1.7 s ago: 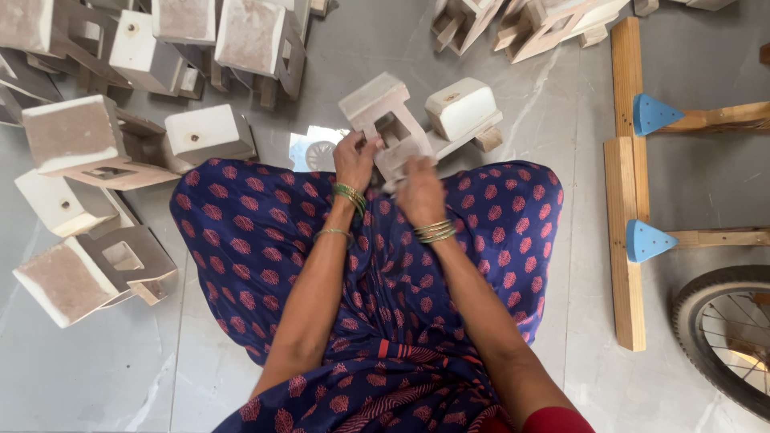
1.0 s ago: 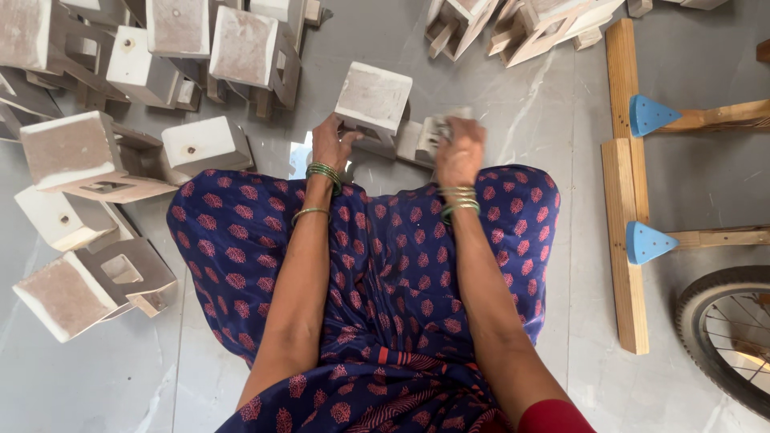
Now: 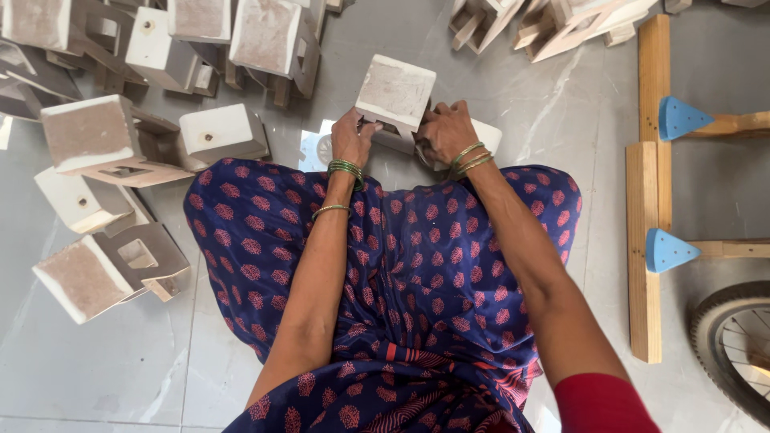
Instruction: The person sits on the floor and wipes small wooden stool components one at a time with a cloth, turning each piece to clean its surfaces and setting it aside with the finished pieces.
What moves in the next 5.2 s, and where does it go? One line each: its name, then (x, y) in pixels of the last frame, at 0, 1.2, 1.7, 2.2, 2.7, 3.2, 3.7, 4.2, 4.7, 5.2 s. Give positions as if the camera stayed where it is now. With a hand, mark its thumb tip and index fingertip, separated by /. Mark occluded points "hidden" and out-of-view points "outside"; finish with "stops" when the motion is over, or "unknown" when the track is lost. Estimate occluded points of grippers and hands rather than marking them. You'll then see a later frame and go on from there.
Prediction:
white wooden tractor-shaped piece: (408, 117) (413, 115) (413, 115) (413, 116) (413, 116) (412, 118) (417, 115) (401, 98) stops
grey wiping cloth: (426, 150) (424, 144) (424, 146) (424, 146) (429, 150) (426, 145) (494, 123) (454, 119) (425, 145) (463, 102)
left hand: (376, 125)/(371, 110) (379, 124)/(375, 109) (378, 126)/(373, 112) (380, 126)/(375, 111) (380, 126)/(374, 113) (381, 125)/(376, 112) (378, 111)/(376, 115) (420, 158)/(375, 109) (424, 157)/(376, 114) (400, 176)/(372, 117)
right hand: (427, 146)/(421, 137) (423, 145)/(423, 129) (423, 131)/(423, 119) (433, 120)/(434, 107) (428, 140)/(436, 121) (426, 139)/(431, 127) (498, 115)/(509, 119) (457, 119)/(472, 97) (415, 151)/(421, 138) (462, 114)/(479, 85)

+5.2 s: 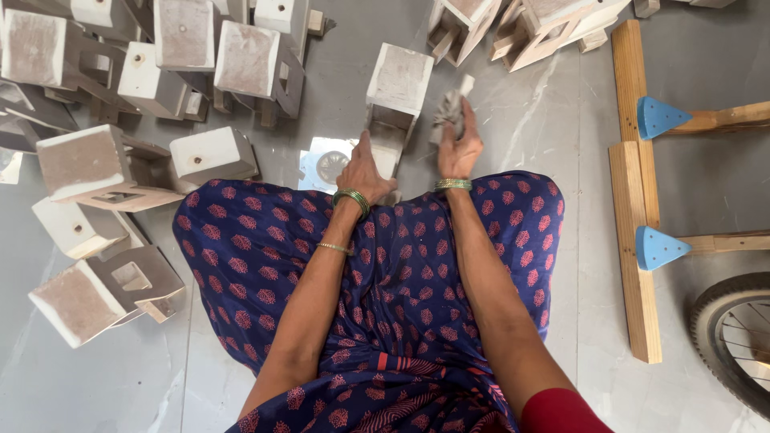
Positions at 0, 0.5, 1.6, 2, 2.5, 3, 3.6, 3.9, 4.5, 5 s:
white wooden tractor-shaped piece: (392, 115) (389, 113) (398, 119) (399, 119) (400, 119) (399, 118) (401, 116) (400, 117) (400, 117) (409, 124)
grey wiping cloth: (449, 113) (411, 140) (411, 167) (422, 137) (429, 138) (434, 122) (442, 116) (450, 123) (423, 142) (484, 131)
left hand: (391, 188)/(362, 133) (390, 180)/(358, 132) (387, 189)/(366, 135) (388, 190)/(367, 136) (388, 190)/(361, 134) (386, 185)/(363, 144) (386, 184)/(364, 147) (388, 183)/(363, 142) (388, 184)/(363, 142) (358, 165)/(367, 116)
right hand: (448, 125)/(463, 96) (410, 138)/(415, 127) (414, 151)/(427, 132) (432, 135)/(424, 119) (444, 130)/(439, 116) (434, 119)/(435, 109) (435, 135)/(434, 131) (455, 133)/(460, 120) (421, 136)/(420, 125) (497, 121)/(516, 113)

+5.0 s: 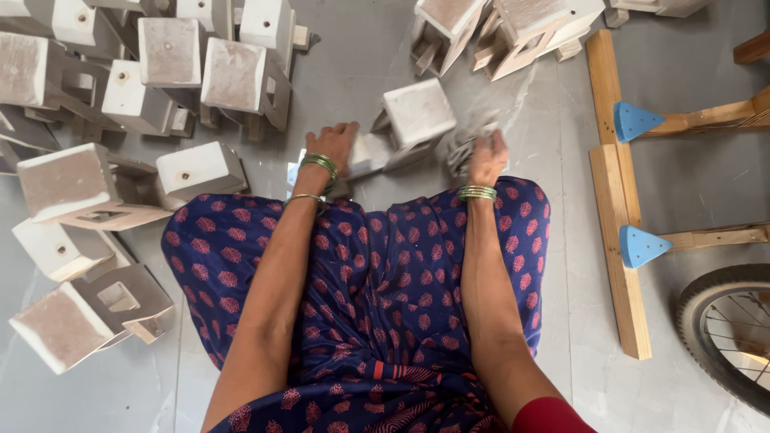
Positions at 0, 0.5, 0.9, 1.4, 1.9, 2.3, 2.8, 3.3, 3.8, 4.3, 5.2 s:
white wooden tractor-shaped piece: (396, 133) (392, 139) (390, 142) (368, 164) (393, 168) (415, 154) stops
grey wiping cloth: (469, 138) (450, 133) (442, 114) (410, 127) (446, 133) (374, 131) (378, 126) (380, 161) (378, 157) (410, 169) (371, 185)
left hand: (347, 176)/(353, 128) (351, 176)/(345, 122) (351, 175)/(352, 127) (364, 179)/(349, 118) (360, 179)/(340, 154) (364, 179)/(343, 154) (356, 183)/(341, 151) (347, 161)/(340, 147) (329, 155)/(333, 150) (376, 167)/(382, 155) (337, 150)/(352, 150)
right hand: (481, 129)/(499, 121) (456, 139)/(447, 131) (449, 135)/(449, 118) (390, 156)/(396, 129) (447, 152)/(445, 140) (363, 149)/(377, 131) (376, 144)/(376, 124) (412, 141)/(393, 136) (428, 137)/(420, 140) (444, 142)/(418, 120) (384, 186)/(383, 166)

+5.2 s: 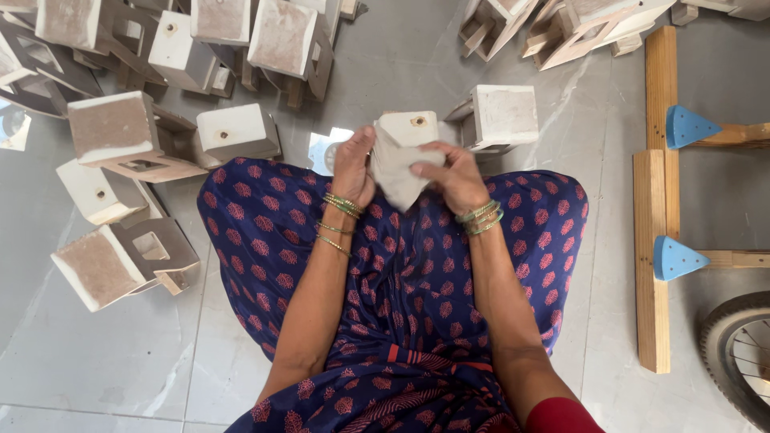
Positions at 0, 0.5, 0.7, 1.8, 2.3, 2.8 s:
white wooden tractor-shaped piece: (457, 126) (457, 126) (463, 128) (468, 135) (461, 146) (457, 151)
grey wiping cloth: (401, 166) (340, 119) (355, 122) (369, 137) (398, 142) (368, 151)
left hand: (371, 126)/(386, 128) (349, 132)/(328, 101) (354, 119)/(330, 101) (375, 132)/(366, 122) (405, 141)/(391, 154) (372, 151)/(360, 163)
right hand: (414, 168)/(415, 149) (466, 124)/(474, 110) (475, 112)/(490, 102) (473, 124)/(501, 98) (454, 144)/(469, 106) (453, 142)/(465, 105)

